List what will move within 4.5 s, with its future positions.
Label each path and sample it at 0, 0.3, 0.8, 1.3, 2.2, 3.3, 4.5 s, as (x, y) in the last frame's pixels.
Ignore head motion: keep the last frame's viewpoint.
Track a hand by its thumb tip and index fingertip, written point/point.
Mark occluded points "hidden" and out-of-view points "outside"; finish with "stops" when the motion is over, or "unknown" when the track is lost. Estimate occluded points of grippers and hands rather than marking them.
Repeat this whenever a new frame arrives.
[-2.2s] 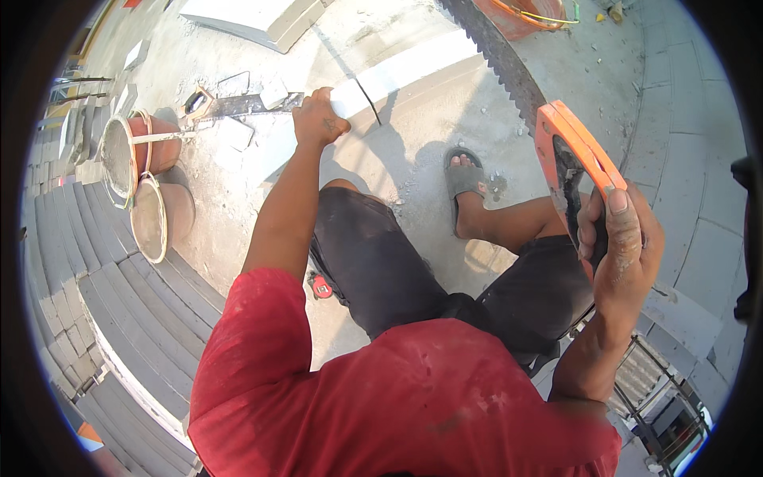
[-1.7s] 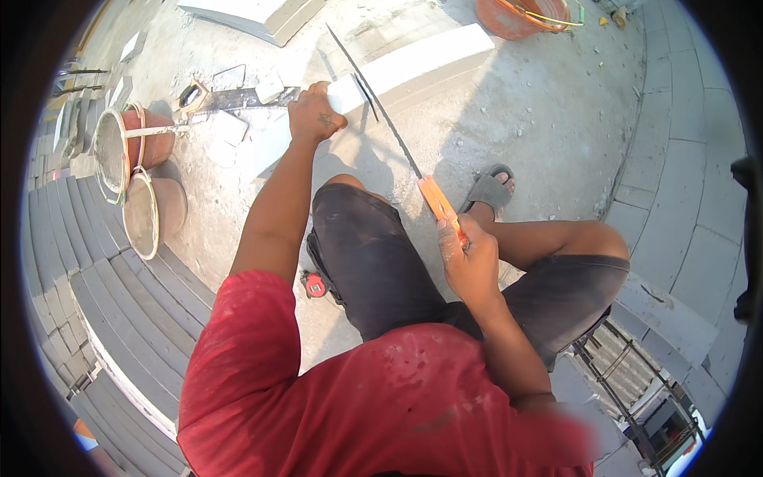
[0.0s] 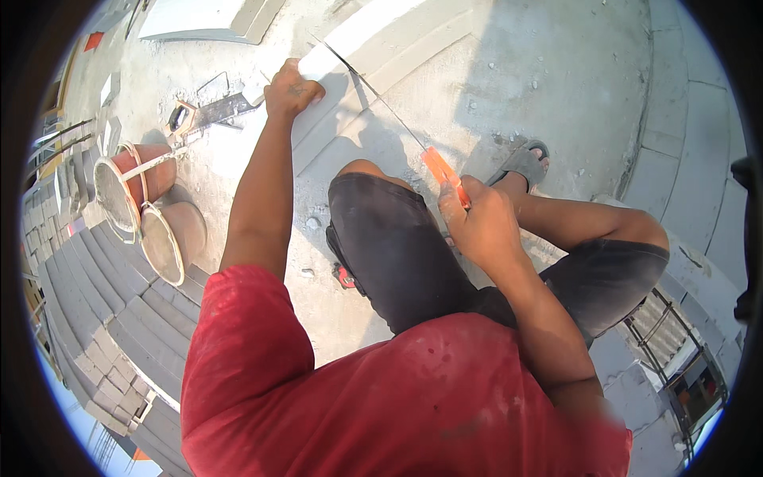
long hand saw with orange handle: (410, 131) (424, 142) (430, 148) (436, 152) (431, 127) (447, 23) (302, 167)
white aerated concrete block piece: (286, 117) (289, 107) (286, 105) (295, 110) (278, 109) (281, 209) (267, 233)
left hand: (312, 95)/(299, 68) (310, 84)/(298, 61) (306, 85)/(296, 57) (310, 89)/(299, 64) (324, 95)/(307, 70) (294, 241)/(257, 226) (279, 225)/(244, 231)
right hand: (432, 173)/(446, 187) (471, 208)/(479, 221) (480, 221)/(484, 228) (477, 216)/(490, 228) (519, 229)/(528, 245) (542, 74)/(548, 91) (366, 161)/(383, 158)

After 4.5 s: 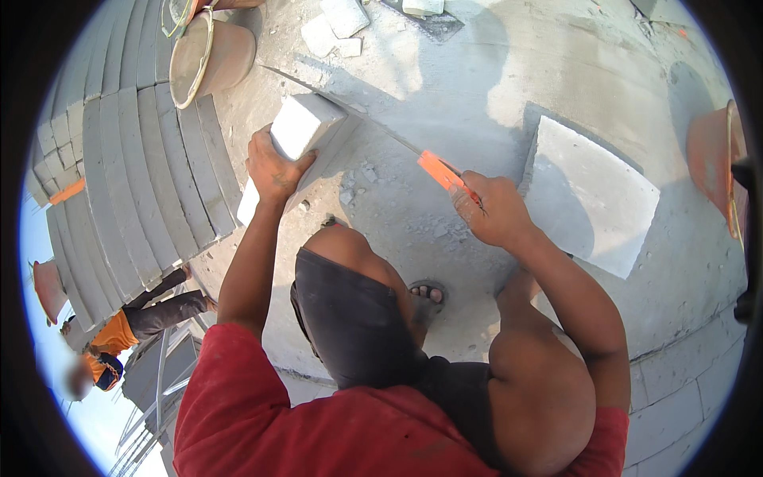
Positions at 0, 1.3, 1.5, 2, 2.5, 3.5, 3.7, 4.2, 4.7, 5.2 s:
long hand saw with orange handle: (390, 132) (351, 98) (359, 84) (414, 41) (580, 93) (611, 130) (598, 127) (601, 131) (682, 167) (579, 175)
white aerated concrete block piece: (293, 149) (280, 175) (279, 172) (281, 170) (287, 154) stops
white aerated concrete block piece: (591, 197) (591, 197) (591, 197) (591, 197) (591, 197) (591, 197) (591, 197) (580, 173) (545, 111) (447, 123)
left hand: (312, 153)/(273, 128) (320, 150)/(283, 129) (320, 149)/(285, 126) (322, 146)/(286, 124) (315, 151)/(275, 124) (546, 252)/(533, 246) (552, 245)/(544, 234) (571, 217)/(544, 209) (562, 140)/(511, 67) (446, 148)/(447, 80)
right hand: (454, 200)/(469, 207) (430, 119)/(444, 134) (451, 127)/(464, 135) (537, 148)/(536, 174) (617, 231)/(601, 238) (629, 248)/(614, 258) (626, 249)/(614, 260) (630, 265)/(617, 270) (673, 315)/(659, 303) (611, 297)/(600, 289)

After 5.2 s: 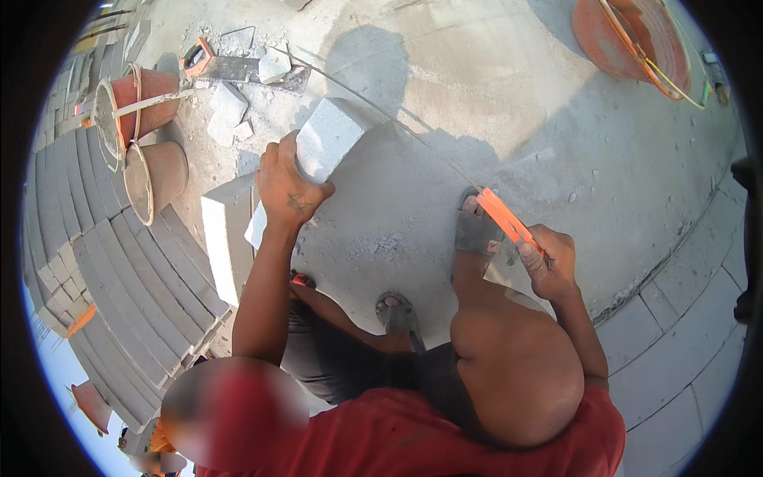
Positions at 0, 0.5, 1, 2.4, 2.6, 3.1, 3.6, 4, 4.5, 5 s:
long hand saw with orange handle: (429, 147) (429, 164) (397, 128) (401, 126) (385, 116) (329, 81) (339, 101) (341, 88) (363, 106) (362, 101)
white aerated concrete block piece: (308, 167) (307, 167) (307, 168) (300, 157) (307, 167) (318, 190) stops
left hand: (321, 185)/(295, 134) (321, 180)/(293, 133) (325, 180)/(296, 136) (312, 172)/(279, 136) (319, 175)/(283, 138) (319, 187)/(286, 145) stops
right hand: (521, 244)/(517, 239) (525, 248)/(525, 267) (461, 182)/(470, 198) (485, 187)/(495, 201) (462, 159)/(474, 174) (415, 125)/(430, 136) (440, 151)/(457, 165) (421, 126)/(436, 140) (436, 138)/(455, 155) (445, 143)/(464, 160)

